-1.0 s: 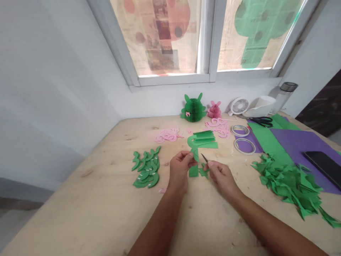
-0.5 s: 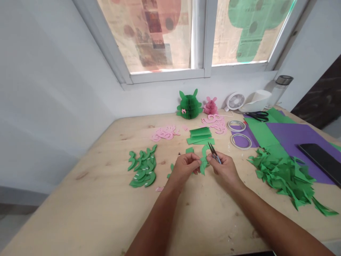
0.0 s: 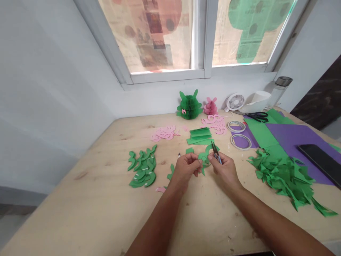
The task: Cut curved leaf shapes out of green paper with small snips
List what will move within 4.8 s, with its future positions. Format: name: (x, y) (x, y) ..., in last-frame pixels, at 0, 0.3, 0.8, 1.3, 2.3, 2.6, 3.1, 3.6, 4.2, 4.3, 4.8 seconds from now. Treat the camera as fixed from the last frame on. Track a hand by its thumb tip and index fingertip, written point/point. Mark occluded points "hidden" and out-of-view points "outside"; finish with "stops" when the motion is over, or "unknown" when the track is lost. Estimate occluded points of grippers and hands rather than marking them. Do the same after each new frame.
small thread snips: (216, 153) (216, 153) (220, 150) (221, 150) (200, 160) stops
curved green paper cutout: (205, 156) (202, 153) (202, 155) (202, 153) (196, 148) (197, 149) stops
left hand: (204, 161)/(199, 162) (201, 159)/(196, 158) (199, 159)/(195, 159) (200, 157)/(196, 157) (193, 153)/(189, 153) (194, 154)/(190, 154) (196, 155)/(191, 156) stops
right hand: (208, 156)/(209, 159) (207, 156)/(209, 161) (210, 153)/(215, 158) (213, 151)/(215, 156) (203, 159)/(199, 171) stops

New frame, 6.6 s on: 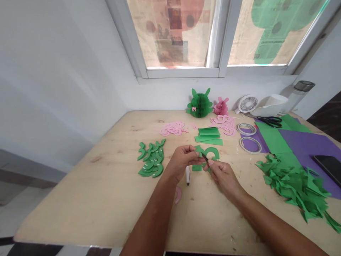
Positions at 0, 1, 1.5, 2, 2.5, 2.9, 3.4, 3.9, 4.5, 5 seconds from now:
small thread snips: (207, 161) (205, 162) (205, 162) (205, 162) (205, 162) (209, 157) (209, 158) (208, 158) (209, 157) (226, 151)
left hand: (202, 153)/(197, 155) (201, 157)/(196, 157) (200, 157)/(196, 156) (200, 157)/(196, 156) (200, 157)/(196, 157) (207, 155)/(207, 156) (207, 155)/(207, 156) (206, 155)/(207, 156) (206, 155)/(202, 157) (202, 162)/(203, 162)
right hand: (209, 160)/(205, 171) (208, 161)/(204, 173) (208, 160)/(204, 173) (208, 161)/(205, 174) (208, 162)/(205, 174) (211, 157)/(207, 169) (211, 157)/(207, 169) (211, 157)/(207, 169) (211, 158)/(207, 169) (228, 147)/(220, 154)

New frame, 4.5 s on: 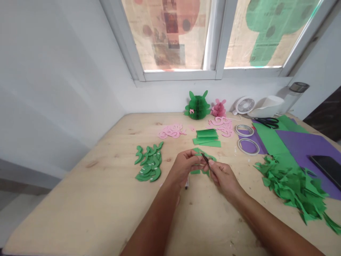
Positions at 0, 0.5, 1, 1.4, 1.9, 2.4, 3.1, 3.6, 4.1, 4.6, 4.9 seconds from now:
small thread snips: (207, 160) (224, 153) (227, 151) (226, 151) (222, 152) (220, 156) (222, 153) (221, 155) (222, 154) (222, 154) (226, 152)
curved green paper cutout: (204, 154) (208, 158) (206, 157) (208, 159) (213, 152) (209, 150) (210, 162) (209, 164) stops
left hand: (204, 158)/(200, 160) (201, 164)/(202, 165) (203, 162)/(203, 161) (206, 160)/(203, 161) (209, 158)/(210, 157) (209, 153)/(208, 153) (211, 162)/(208, 164) (212, 162)/(209, 162) (213, 163)/(210, 163) (212, 163)/(211, 165) (211, 161)/(210, 161)
right hand: (209, 161)/(206, 172) (226, 149)/(218, 156) (220, 153)/(221, 158) (220, 153)/(221, 158) (218, 154)/(222, 164) (213, 158)/(213, 163) (215, 157)/(214, 160) (213, 158)/(214, 162) (214, 158)/(215, 161) (214, 157)/(215, 161) (218, 155)/(218, 158)

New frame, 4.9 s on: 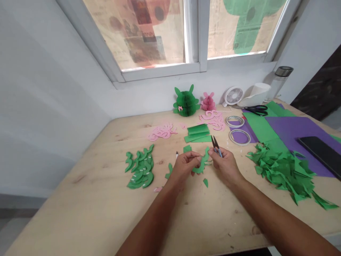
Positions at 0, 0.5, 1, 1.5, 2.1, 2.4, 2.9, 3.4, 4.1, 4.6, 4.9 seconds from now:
small thread snips: (216, 146) (222, 144) (223, 144) (221, 144) (220, 144) (218, 146) (211, 150) (211, 150) (212, 151) (215, 148) (216, 149)
curved green paper cutout: (202, 162) (206, 155) (204, 152) (200, 151) (181, 148) (176, 150) (178, 152) (175, 158) (175, 149) stops
rectangular green paper strip: (187, 150) (187, 150) (187, 150) (187, 150) (187, 150) (187, 150) (187, 150) (187, 150) (189, 154) (205, 150) (205, 150)
left hand: (202, 158)/(202, 158) (204, 161)/(202, 160) (201, 159)/(197, 150) (197, 154)/(192, 147) (177, 148)/(175, 144) (175, 146)/(173, 143) (181, 151)/(181, 145) (166, 150)/(166, 146) (188, 163)/(188, 166) (200, 159)/(200, 164) (208, 165)/(206, 170)
right hand: (208, 151)/(210, 154) (213, 147)/(215, 150) (214, 146)/(217, 149) (212, 148)/(215, 151) (213, 148)/(213, 151) (211, 149)/(211, 152) (205, 154)/(205, 157) (204, 155)/(205, 158) (205, 155)/(205, 158) (209, 151)/(209, 158) (208, 152)/(210, 157)

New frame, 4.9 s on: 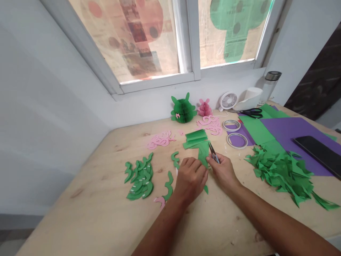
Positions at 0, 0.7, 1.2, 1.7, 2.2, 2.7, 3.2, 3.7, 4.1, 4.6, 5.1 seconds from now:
small thread snips: (214, 154) (208, 158) (209, 156) (204, 161) (202, 162) (200, 161) stops
rectangular green paper strip: (204, 155) (197, 165) (199, 168) (193, 163) stops
left hand: (206, 170)/(205, 175) (195, 159)/(193, 163) (199, 161)/(196, 167) (191, 157)/(189, 162) (192, 157)/(188, 162) (192, 158)/(189, 163) (193, 158)/(189, 163) (193, 158)/(190, 161) (193, 157)/(189, 162) (193, 157)/(191, 160) (192, 157)/(191, 159)
right hand: (206, 157)/(209, 162) (201, 163)/(201, 166) (201, 162)/(204, 166) (204, 158)/(202, 169) (202, 160)/(209, 176) (201, 160)/(210, 174) (201, 160)/(210, 173) unknown

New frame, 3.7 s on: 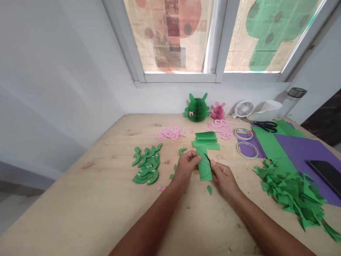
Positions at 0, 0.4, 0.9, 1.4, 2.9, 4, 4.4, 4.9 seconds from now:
rectangular green paper strip: (204, 164) (203, 164) (203, 164) (203, 164) (200, 165) (198, 168) stops

